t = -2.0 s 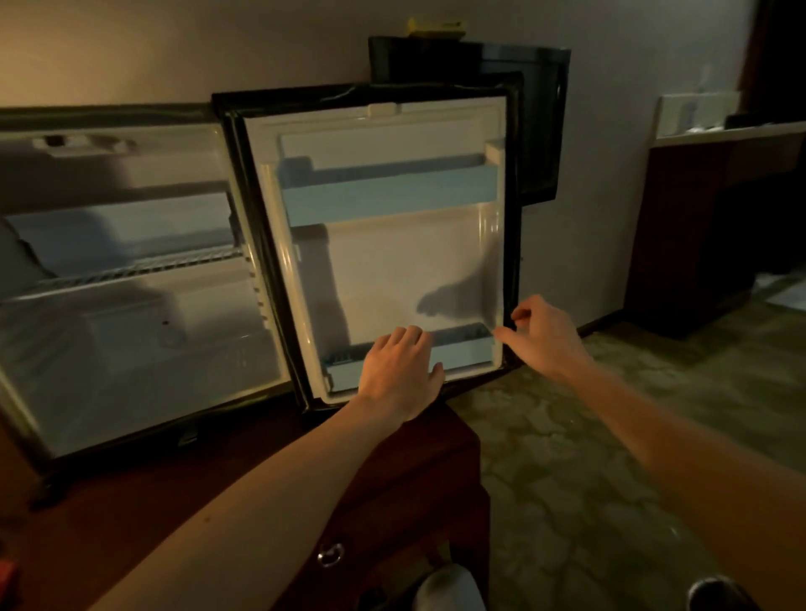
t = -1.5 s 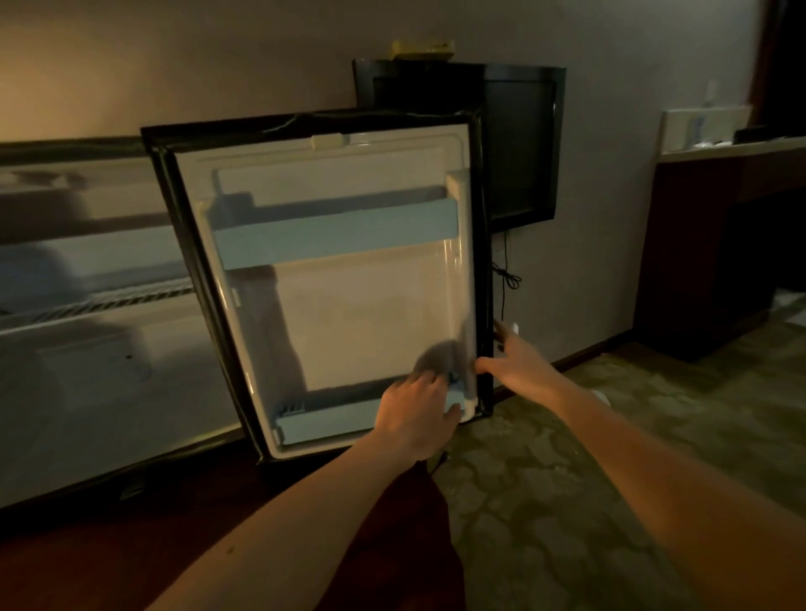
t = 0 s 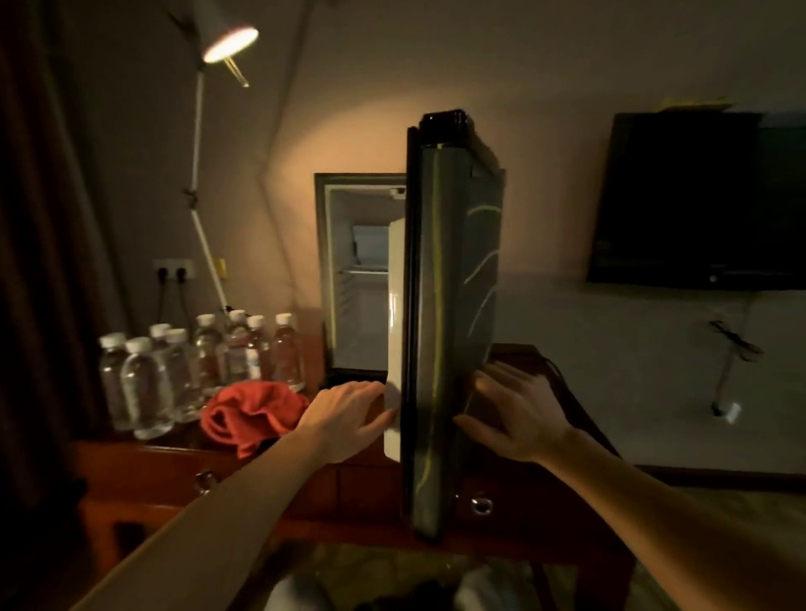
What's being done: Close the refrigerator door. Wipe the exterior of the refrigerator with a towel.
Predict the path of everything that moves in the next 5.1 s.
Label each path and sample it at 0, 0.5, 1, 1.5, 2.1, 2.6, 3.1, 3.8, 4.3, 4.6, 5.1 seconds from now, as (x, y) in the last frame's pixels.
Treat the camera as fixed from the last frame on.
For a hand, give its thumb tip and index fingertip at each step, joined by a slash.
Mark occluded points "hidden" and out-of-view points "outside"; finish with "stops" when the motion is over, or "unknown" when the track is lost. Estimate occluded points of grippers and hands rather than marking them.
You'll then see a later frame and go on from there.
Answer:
mini refrigerator door: (447, 315) (410, 282) (403, 275) stops
red towel: (252, 413) (252, 413) (291, 427) (286, 439) (333, 433) (337, 412) (355, 402) (390, 401) (455, 392) (413, 395) (461, 360)
left hand: (400, 409)/(391, 403) (278, 416)/(270, 406) (253, 406)/(246, 388) (262, 410)/(267, 385) (306, 383)/(306, 378) (293, 364)/(290, 371) (331, 377)/(334, 360) (364, 379)/(363, 362) (412, 367)/(412, 347) (379, 369)/(381, 343) (376, 360)/(379, 329)
right hand: (453, 407)/(462, 394) (329, 406)/(323, 380) (295, 402)/(306, 374) (273, 415)/(272, 396) (311, 420)/(316, 383) (340, 356)/(337, 346) (359, 360)/(355, 350) (392, 357)/(385, 344) (485, 372)/(476, 344) (408, 368)/(417, 340) (457, 331)/(459, 301)

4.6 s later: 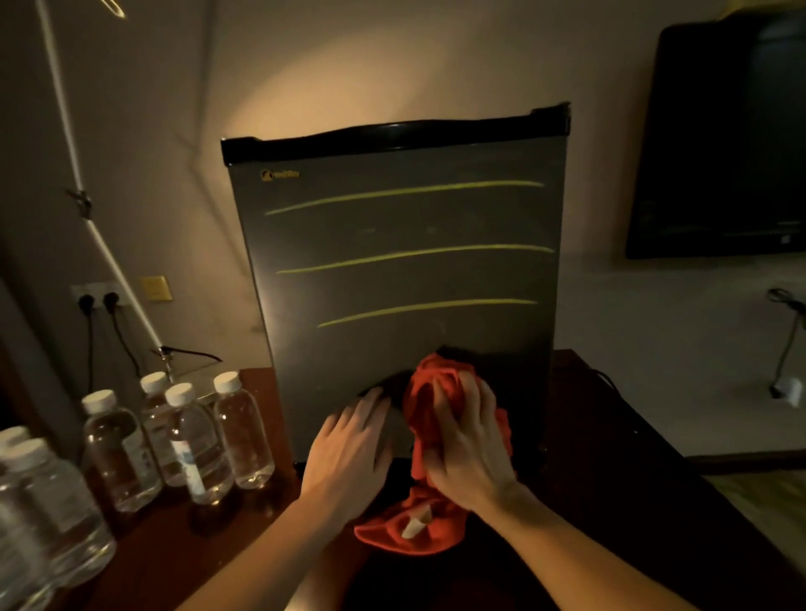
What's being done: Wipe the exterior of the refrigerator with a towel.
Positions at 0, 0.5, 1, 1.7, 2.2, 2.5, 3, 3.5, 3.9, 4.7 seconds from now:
red towel: (431, 447) (487, 398) (436, 403) (355, 398) (458, 372) (314, 376) (370, 336) (539, 316) (497, 329) (466, 320)
left hand: (385, 451)/(382, 404) (378, 437)/(376, 383) (348, 449)/(350, 392) (310, 427)/(299, 392) (318, 397)/(301, 334) (301, 403)/(296, 350) (335, 366)/(335, 319) (418, 353)/(410, 297) (423, 356)/(415, 300) (388, 355)/(378, 293)
right hand: (429, 443)/(438, 394) (503, 379)/(501, 331) (435, 371)/(414, 328) (319, 374)/(311, 355) (452, 366)/(441, 301) (288, 340)/(264, 304) (374, 302)/(358, 260) (527, 304)/(538, 233) (489, 310)/(485, 251) (465, 311)/(472, 239)

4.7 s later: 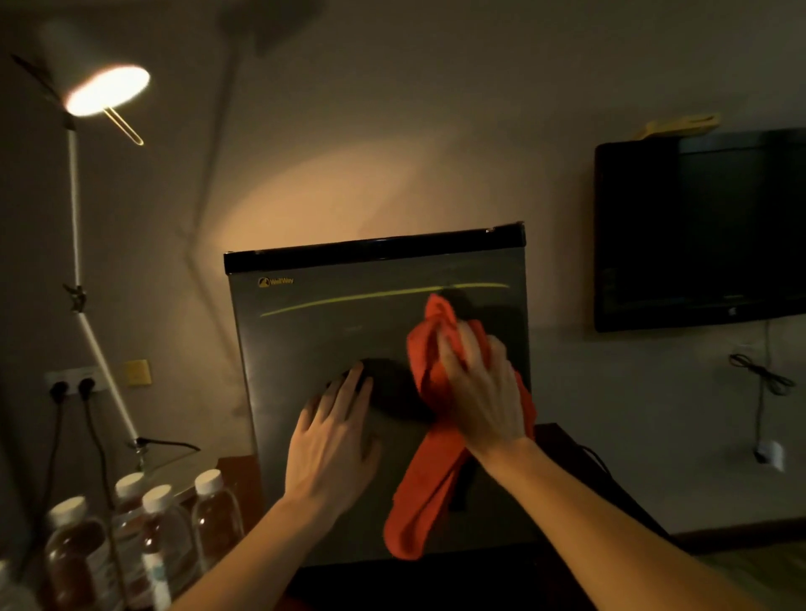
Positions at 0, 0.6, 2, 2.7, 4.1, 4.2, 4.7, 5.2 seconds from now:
red towel: (447, 409) (427, 379) (366, 383) (392, 419) (469, 484) (460, 466) (409, 398) (362, 278)
left hand: (374, 448)/(364, 385) (338, 444)/(328, 379) (299, 452)/(285, 388) (320, 478)/(310, 414) (411, 499)/(398, 432) (411, 476)/(396, 420) (391, 393)/(382, 360) (352, 261)/(343, 228)
right hand: (447, 400)/(448, 334) (401, 346)/(394, 288) (338, 329)/(319, 290) (398, 371)/(372, 337) (456, 481)/(447, 389) (446, 448)/(436, 377) (406, 380)/(401, 329) (361, 270)/(367, 210)

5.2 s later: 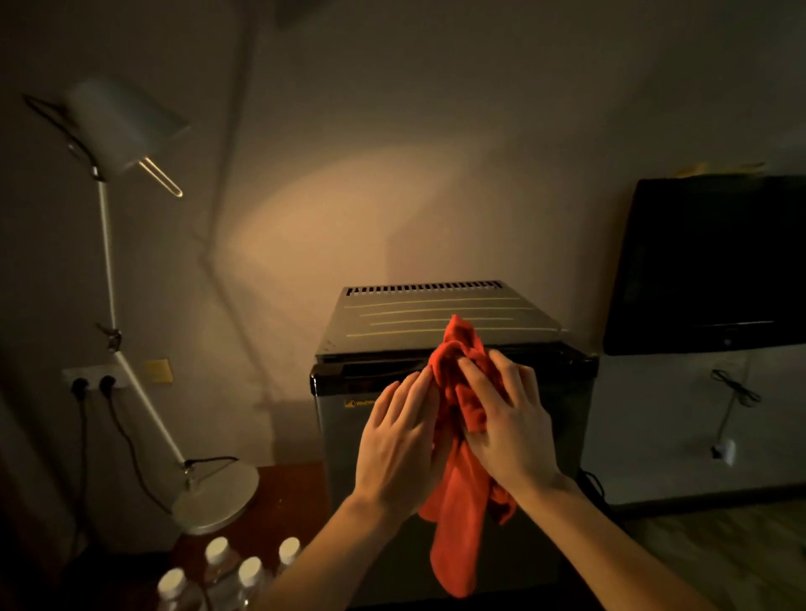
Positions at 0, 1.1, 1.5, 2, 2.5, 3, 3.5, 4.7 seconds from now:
red towel: (461, 435) (654, 355) (620, 367) (619, 372) (710, 405) (694, 402) (629, 394) (606, 407)
left hand: (454, 421)/(438, 373) (624, 312)/(601, 308) (616, 324)/(598, 326) (594, 340)/(599, 337) (593, 349)/(601, 346) (633, 383)/(612, 369) (617, 392)/(600, 391) (639, 414)/(599, 395)
right hand: (455, 416)/(463, 359) (641, 350)/(643, 307) (609, 366)/(605, 321) (613, 360)/(604, 319) (687, 380)/(669, 342) (668, 374)/(645, 336) (614, 377)/(590, 345) (601, 408)/(579, 378)

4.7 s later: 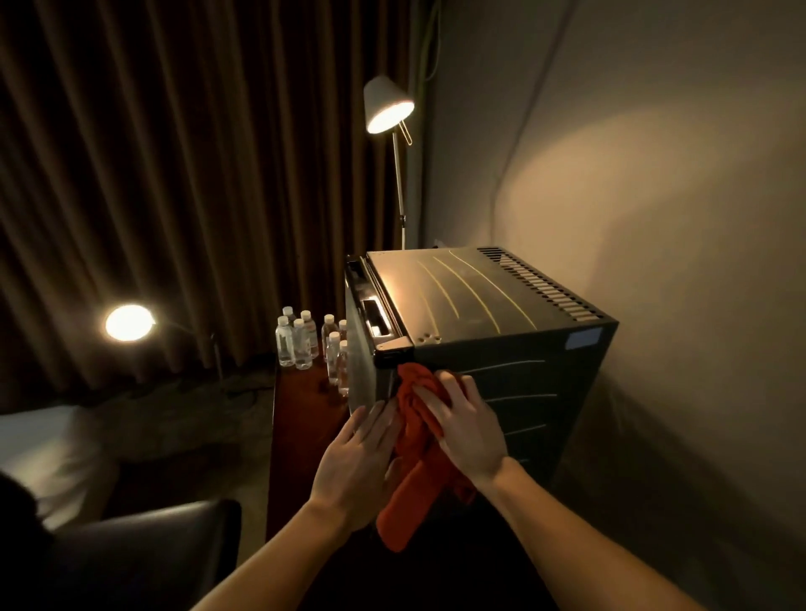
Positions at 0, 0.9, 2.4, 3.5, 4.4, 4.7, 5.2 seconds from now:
red towel: (422, 443) (437, 438) (453, 467) (458, 471) (536, 441) (535, 433) (493, 498)
left hand: (403, 460)/(401, 409) (436, 479)/(416, 435) (442, 502)/(426, 468) (430, 531)/(415, 503) (475, 509)/(459, 481) (473, 512)/(457, 483) (466, 524)/(447, 499)
right hand: (426, 446)/(417, 391) (438, 455)/(412, 410) (449, 476)/(432, 457) (460, 456)/(445, 435) (546, 435)/(543, 399) (539, 426)/(547, 392) (485, 534)/(469, 477)

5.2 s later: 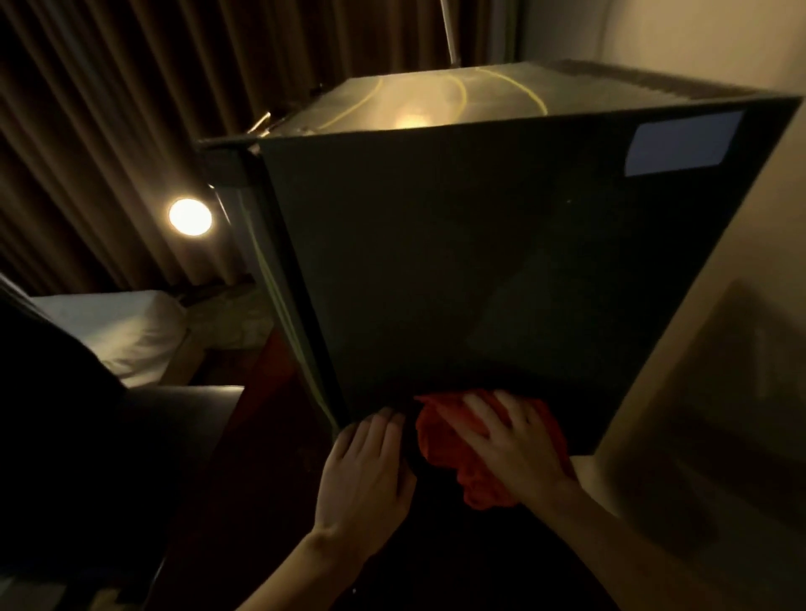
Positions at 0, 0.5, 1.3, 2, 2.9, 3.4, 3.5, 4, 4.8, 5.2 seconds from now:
red towel: (479, 443) (383, 386) (243, 316) (241, 299) (353, 477) (207, 290) (215, 256) (270, 119) (307, 122) (283, 122)
left hand: (410, 469)/(400, 429) (342, 445)/(330, 392) (214, 377)/(218, 321) (251, 410)/(257, 363) (269, 459)/(273, 415) (158, 306)/(168, 241) (152, 258)/(164, 191) (183, 84)/(215, 70) (283, 78)/(314, 84) (267, 86)/(303, 84)
right hand: (459, 489)/(443, 407) (392, 368)/(365, 319) (243, 284)/(245, 248) (250, 266)/(273, 227) (336, 499)/(329, 469) (242, 270)/(219, 193) (254, 228)/(226, 136) (269, 44)/outside (297, 90)/(351, 35) (275, 94)/(332, 28)

